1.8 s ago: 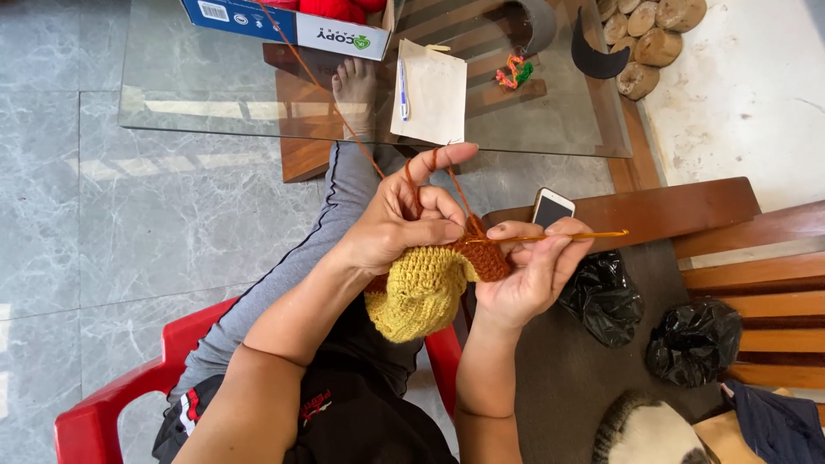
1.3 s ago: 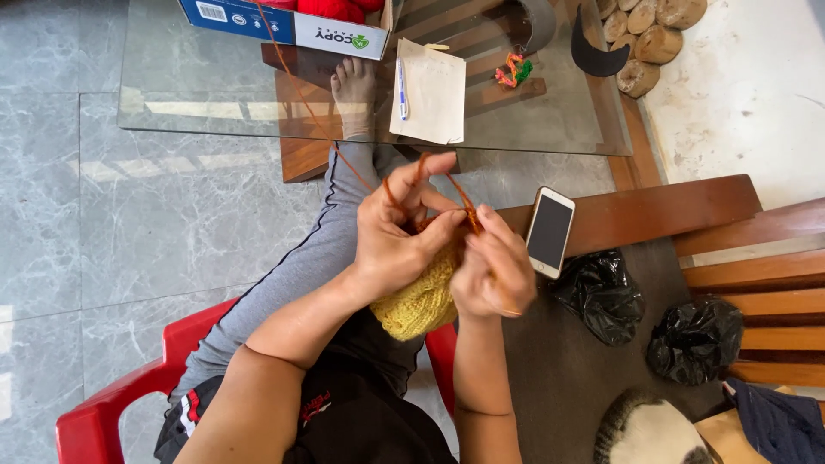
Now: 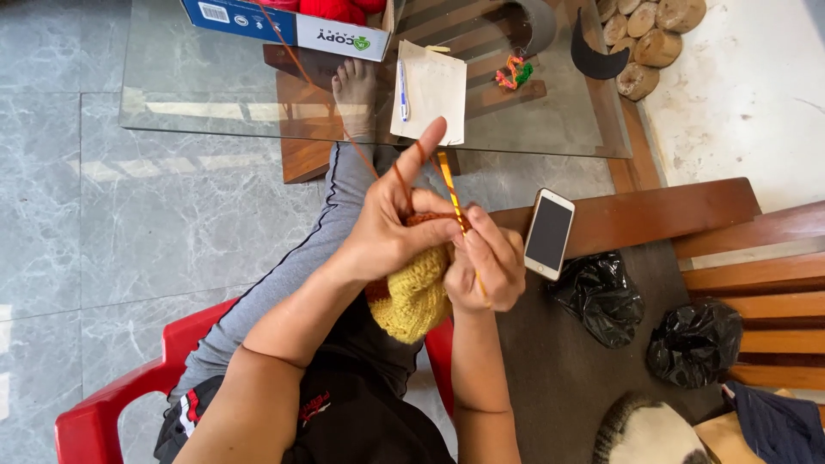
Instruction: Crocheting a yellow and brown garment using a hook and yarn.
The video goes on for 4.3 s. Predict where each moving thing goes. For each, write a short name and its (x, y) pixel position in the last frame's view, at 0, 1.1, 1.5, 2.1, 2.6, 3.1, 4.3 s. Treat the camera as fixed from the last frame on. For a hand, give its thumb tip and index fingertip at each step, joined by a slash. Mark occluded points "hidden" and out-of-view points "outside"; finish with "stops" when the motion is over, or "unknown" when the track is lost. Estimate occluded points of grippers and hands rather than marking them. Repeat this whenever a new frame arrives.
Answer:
gold crochet hook: (462, 224) (481, 234) (505, 265) (535, 272) (519, 270) (545, 286) (533, 304)
yellow and brown crocheted garment: (412, 284) (416, 292) (413, 273) (415, 284) (419, 290) (414, 280) (421, 304)
left hand: (469, 231)/(446, 125) (475, 234)/(453, 144) (435, 216)/(450, 142) (457, 243)/(466, 162) (471, 240)/(471, 153) (449, 229)/(464, 175) (452, 286)/(467, 202)
right hand: (455, 232)/(464, 237) (467, 231)/(482, 238) (506, 271)/(512, 270) (546, 279)/(560, 282) (526, 280)/(537, 284) (558, 295)/(570, 297) (538, 313)/(559, 310)

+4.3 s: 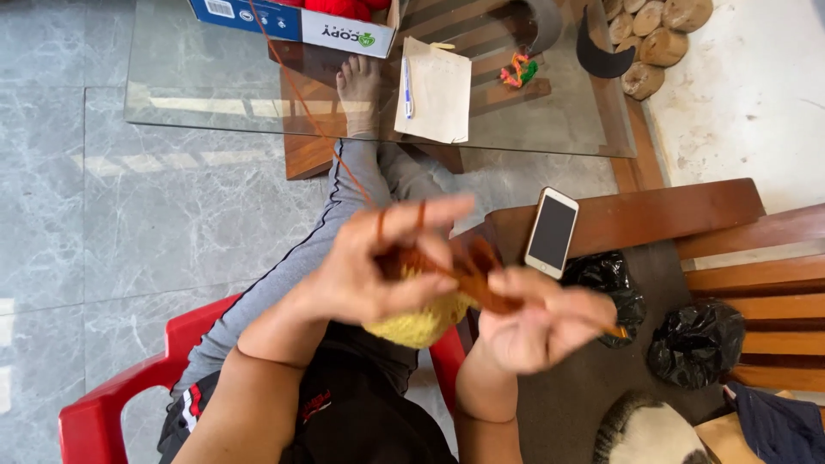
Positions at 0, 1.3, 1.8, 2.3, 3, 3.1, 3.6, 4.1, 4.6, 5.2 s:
gold crochet hook: (535, 302) (537, 255) (474, 222) (528, 265) (514, 236) (521, 234) (480, 222) (543, 245) (550, 236) (482, 233)
yellow and brown crocheted garment: (423, 302) (420, 279) (413, 277) (420, 281) (425, 285) (426, 285) (422, 276) (421, 279) (438, 283) (419, 291)
left hand: (454, 283)/(470, 199) (455, 218)/(450, 151) (447, 212)/(444, 144) (449, 212)/(448, 153) (470, 216)/(465, 152) (476, 221)/(472, 152) (466, 223)/(453, 138) (464, 228)/(471, 178) (439, 211)/(429, 242) (476, 233)/(431, 131)
right hand: (540, 311)/(561, 308) (555, 256)/(558, 257) (485, 235)/(492, 242) (532, 266)/(547, 271) (523, 239)/(534, 243) (529, 241)/(543, 245) (483, 230)/(494, 234) (561, 246)/(562, 245) (580, 240)/(579, 237) (478, 243)/(494, 248)

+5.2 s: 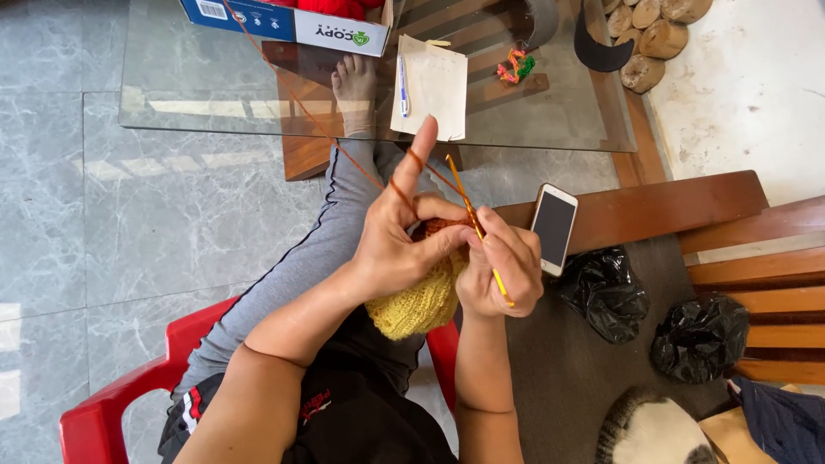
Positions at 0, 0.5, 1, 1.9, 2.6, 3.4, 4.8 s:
gold crochet hook: (478, 229) (540, 259) (556, 233) (551, 233) (553, 240) (528, 231) (485, 215)
yellow and brown crocheted garment: (415, 289) (413, 277) (417, 269) (423, 279) (419, 278) (416, 277) (415, 271)
left hand: (473, 229)/(426, 126) (439, 221)/(441, 128) (452, 197)/(452, 145) (456, 204)/(465, 189) (456, 203)/(464, 191) (457, 201)/(463, 180) (450, 184)/(446, 159)
right hand: (474, 239)/(491, 244) (542, 253)/(563, 263) (573, 237)/(579, 236) (564, 238)/(570, 237) (560, 244)/(566, 244) (530, 229)/(547, 237) (480, 217)/(492, 227)

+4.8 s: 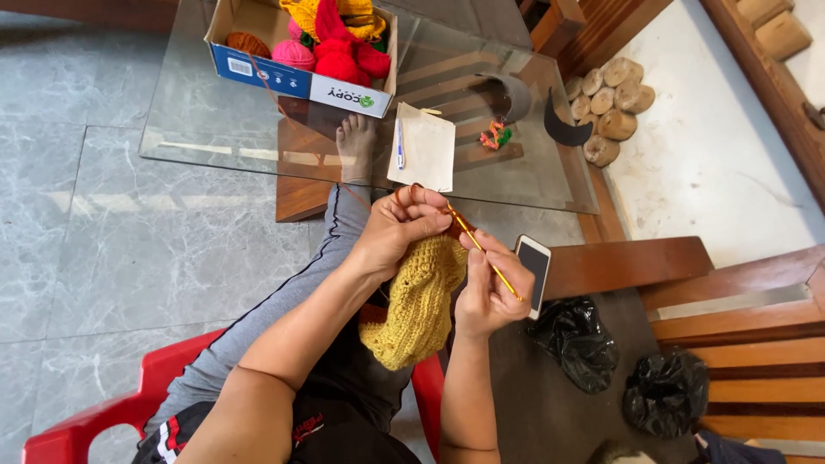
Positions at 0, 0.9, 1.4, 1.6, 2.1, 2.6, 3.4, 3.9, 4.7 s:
gold crochet hook: (481, 249) (509, 235) (516, 240) (517, 242) (515, 247) (507, 237) (506, 247) (513, 247) (493, 253)
right hand: (476, 250)/(487, 259) (524, 236)/(531, 236) (530, 240)/(537, 242) (527, 243)/(536, 245) (521, 246)/(531, 250) (519, 240)/(525, 240) (509, 250)/(517, 253) (522, 248)/(529, 250) (471, 234)/(485, 243)

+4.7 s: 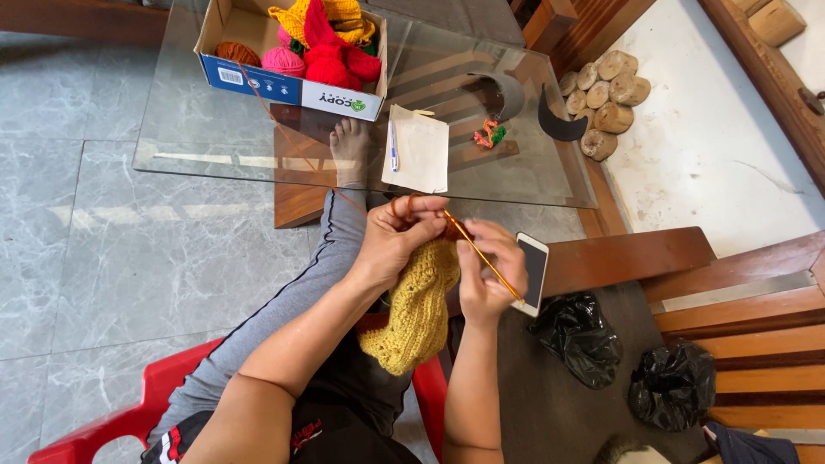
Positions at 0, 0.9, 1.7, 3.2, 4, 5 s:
gold crochet hook: (482, 256) (485, 256) (505, 257) (510, 252) (512, 253) (467, 258)
yellow and brown crocheted garment: (412, 303) (406, 315) (408, 309) (415, 302) (410, 315) (404, 318)
left hand: (445, 223)/(443, 202) (442, 226)/(444, 224) (434, 220)/(442, 224) (425, 203)/(454, 187) (458, 260)/(418, 161) (455, 261)/(414, 165)
right hand: (460, 238)/(475, 246) (461, 239)/(463, 237) (487, 248)/(480, 243) (500, 246)/(498, 240) (496, 253)/(500, 248) (455, 253)/(461, 251)

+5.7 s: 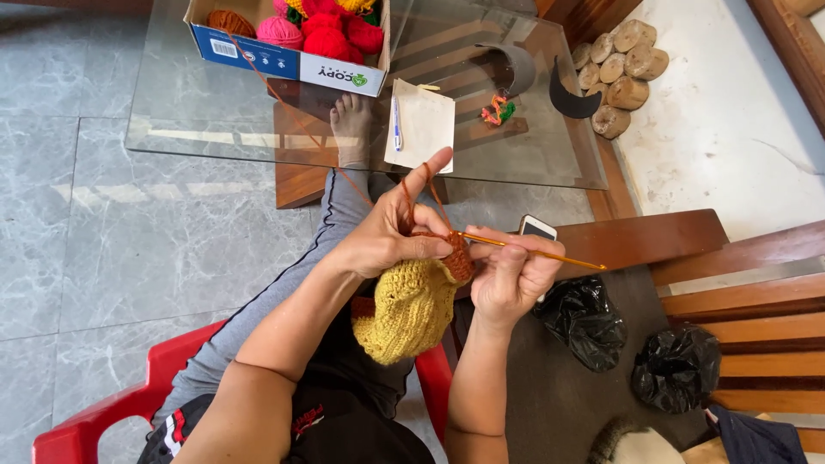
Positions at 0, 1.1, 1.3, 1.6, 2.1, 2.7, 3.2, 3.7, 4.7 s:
gold crochet hook: (530, 250) (493, 242) (491, 237) (511, 244) (495, 269) (470, 254) (501, 252) (458, 229) (459, 232)
left hand: (453, 258)/(444, 155) (453, 239)/(430, 144) (451, 246)/(434, 147) (442, 263)/(444, 161) (436, 231)/(426, 154) (441, 242)/(433, 159) (458, 254)/(453, 171) (451, 237)/(414, 141) (452, 235)/(431, 147)
right hand: (522, 248)/(517, 243) (485, 235)/(486, 229) (505, 244)/(500, 236) (525, 244)/(513, 240) (480, 251)/(484, 254) (465, 248)/(466, 246) (498, 251)/(494, 250) (455, 241)/(459, 239) (452, 234)/(459, 234)

